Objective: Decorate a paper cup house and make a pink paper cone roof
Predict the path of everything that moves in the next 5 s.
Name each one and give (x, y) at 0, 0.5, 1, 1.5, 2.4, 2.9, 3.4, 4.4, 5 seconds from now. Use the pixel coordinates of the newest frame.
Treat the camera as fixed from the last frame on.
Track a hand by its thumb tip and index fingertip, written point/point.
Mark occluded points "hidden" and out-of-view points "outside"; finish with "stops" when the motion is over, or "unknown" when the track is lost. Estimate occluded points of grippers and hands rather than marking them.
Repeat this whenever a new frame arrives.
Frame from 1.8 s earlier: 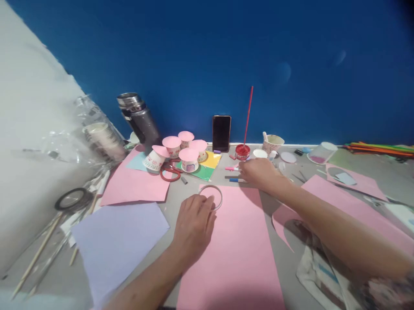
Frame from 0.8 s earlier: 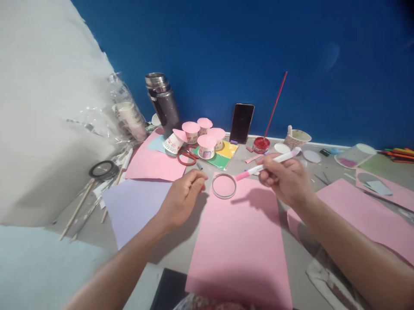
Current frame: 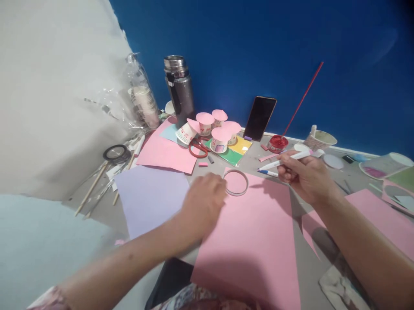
white marker with pink end: (285, 160) (237, 151) (230, 154) (230, 154) (267, 178) (259, 193) (282, 172) (211, 168) (225, 158)
left hand: (225, 194)/(224, 185) (259, 228)/(239, 202) (257, 221)/(244, 200) (255, 221)/(244, 199) (243, 209)/(246, 192) (235, 198)/(246, 173) (232, 207)/(237, 209) (246, 225)/(243, 221) (255, 227)/(244, 221)
right hand: (276, 157)/(276, 163) (231, 149)/(243, 159) (225, 149)/(236, 159) (224, 152)/(235, 161) (261, 174)/(262, 180) (252, 192)/(250, 198) (273, 170)/(273, 175) (211, 177)/(217, 179) (221, 152)/(228, 156)

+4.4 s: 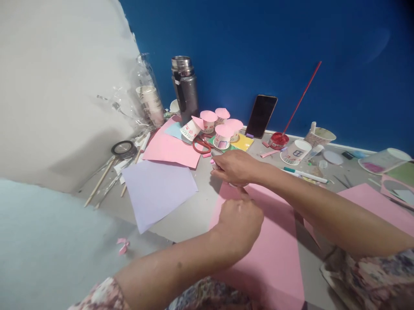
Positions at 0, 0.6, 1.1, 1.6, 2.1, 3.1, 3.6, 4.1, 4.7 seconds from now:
thin tape ring: hidden (239, 175) (239, 174) (239, 176) (239, 177) (228, 163) (191, 161) (187, 159) (182, 157)
white marker with pink end: (214, 162) (228, 153) (278, 173) (252, 207) (241, 200) (293, 180) (285, 165) (282, 168) (282, 172)
pink marker cap: (206, 154) (206, 154) (206, 154) (206, 154) (206, 154) (206, 154) (206, 154) (206, 154) (221, 163)
left hand: (248, 216)/(246, 213) (257, 217)/(247, 213) (235, 188)/(243, 182) (234, 175)/(238, 171) (231, 178)/(234, 176) (225, 169)/(225, 176) (191, 168)/(192, 175) (198, 158)/(200, 160) (207, 154)/(209, 155)
right hand: (214, 170)/(221, 172) (224, 147)/(231, 151) (271, 170)/(269, 174) (248, 209)/(245, 208) (240, 203)/(241, 204) (291, 181)/(287, 178) (288, 178)/(283, 171) (293, 174)/(286, 167) (289, 177)/(281, 172)

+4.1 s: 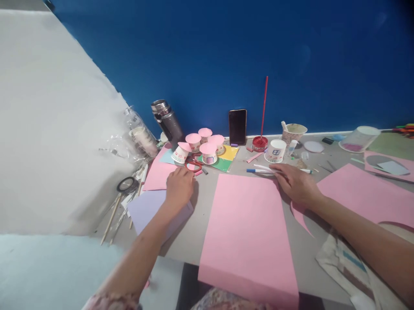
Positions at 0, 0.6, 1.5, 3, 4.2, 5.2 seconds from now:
white marker with pink end: (267, 170) (267, 173) (248, 189) (259, 159) stops
pink marker cap: (191, 171) (211, 179) (234, 188) (250, 151) stops
black-handled scissors: hidden hidden hidden hidden (248, 181) (276, 171)
left hand: (191, 179)/(194, 180) (199, 173)/(201, 172) (232, 188)/(237, 190) (225, 181)/(222, 182) (264, 171)/(269, 180) (224, 217)/(211, 206)
right hand: (276, 174)/(269, 168) (273, 177)/(265, 174) (258, 191)/(251, 189) (324, 160)/(328, 157) (265, 188)/(266, 187) (266, 187)/(264, 186)

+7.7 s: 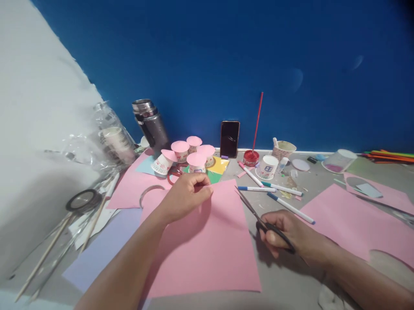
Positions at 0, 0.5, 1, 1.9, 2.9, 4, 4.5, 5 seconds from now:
full pink paper sheet: (199, 237) (200, 237) (200, 238) (199, 240) (201, 244) (203, 251) (203, 254) (204, 256)
black-handled scissors: (261, 221) (260, 221) (261, 221) (263, 221) (267, 222) (271, 223) (274, 224) (274, 225)
left hand: (211, 191)/(204, 196) (211, 192)/(204, 197) (211, 193)/(202, 198) (212, 195)/(203, 200) (215, 199)/(208, 205) (218, 205)/(210, 209) (221, 207)/(213, 212) (222, 208)/(215, 213)
right hand: (262, 235)/(271, 248) (257, 237)/(270, 245) (258, 240)/(272, 247) (262, 239)/(282, 242) (267, 243)/(282, 244) (273, 246)/(291, 246) (277, 247)/(296, 245) (276, 248)/(298, 244)

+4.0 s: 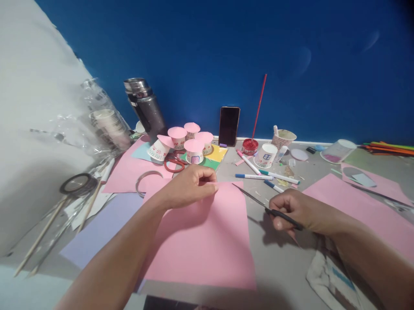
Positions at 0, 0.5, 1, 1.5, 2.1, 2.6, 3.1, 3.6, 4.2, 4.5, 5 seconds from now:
full pink paper sheet: (197, 232) (197, 235) (198, 236) (198, 237) (198, 238) (200, 236) (193, 240) (215, 208) (212, 177) (182, 201) (179, 206)
black-handled scissors: (266, 208) (269, 208) (268, 209) (269, 209) (268, 211) (269, 205) (275, 207) (276, 194) (285, 197) (259, 218) (254, 233)
left hand: (214, 189)/(206, 193) (216, 191)/(209, 196) (217, 193)/(211, 197) (218, 194)/(211, 198) (220, 197)/(212, 202) (209, 256)/(219, 234) (176, 286)/(188, 289) outside (237, 232)/(232, 236) (170, 253)/(187, 246) (214, 211)/(224, 203)
right hand: (267, 228)/(284, 228) (270, 229)/(289, 228) (269, 230)/(290, 227) (271, 230)/(290, 228) (271, 234)/(289, 229) (269, 221)/(292, 220) (273, 223)/(295, 222) (273, 210)/(293, 216) (280, 215)/(293, 226) (257, 234)/(275, 248) (252, 250)/(266, 262)

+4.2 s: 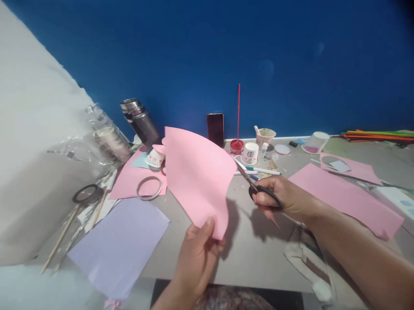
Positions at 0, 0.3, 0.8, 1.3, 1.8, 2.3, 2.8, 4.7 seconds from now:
full pink paper sheet: (199, 177) (176, 199) (173, 202) (170, 200) (175, 213) (179, 208) stops
black-handled scissors: (253, 185) (236, 205) (234, 218) (237, 210) (248, 237) (239, 229) (235, 227) (233, 229)
left hand: (215, 216)/(215, 222) (164, 238)/(180, 234) (197, 201)/(209, 196) (206, 213)/(215, 207) (212, 219)/(221, 221) (211, 218)/(225, 220) (211, 215)/(226, 219) (211, 218)/(226, 223)
right hand: (248, 199)/(262, 208) (232, 216)/(251, 228) (229, 230)/(245, 242) (235, 213)/(240, 233) (248, 233)/(256, 267) (239, 230)/(247, 259) (233, 229)/(240, 257) (230, 232)/(240, 260)

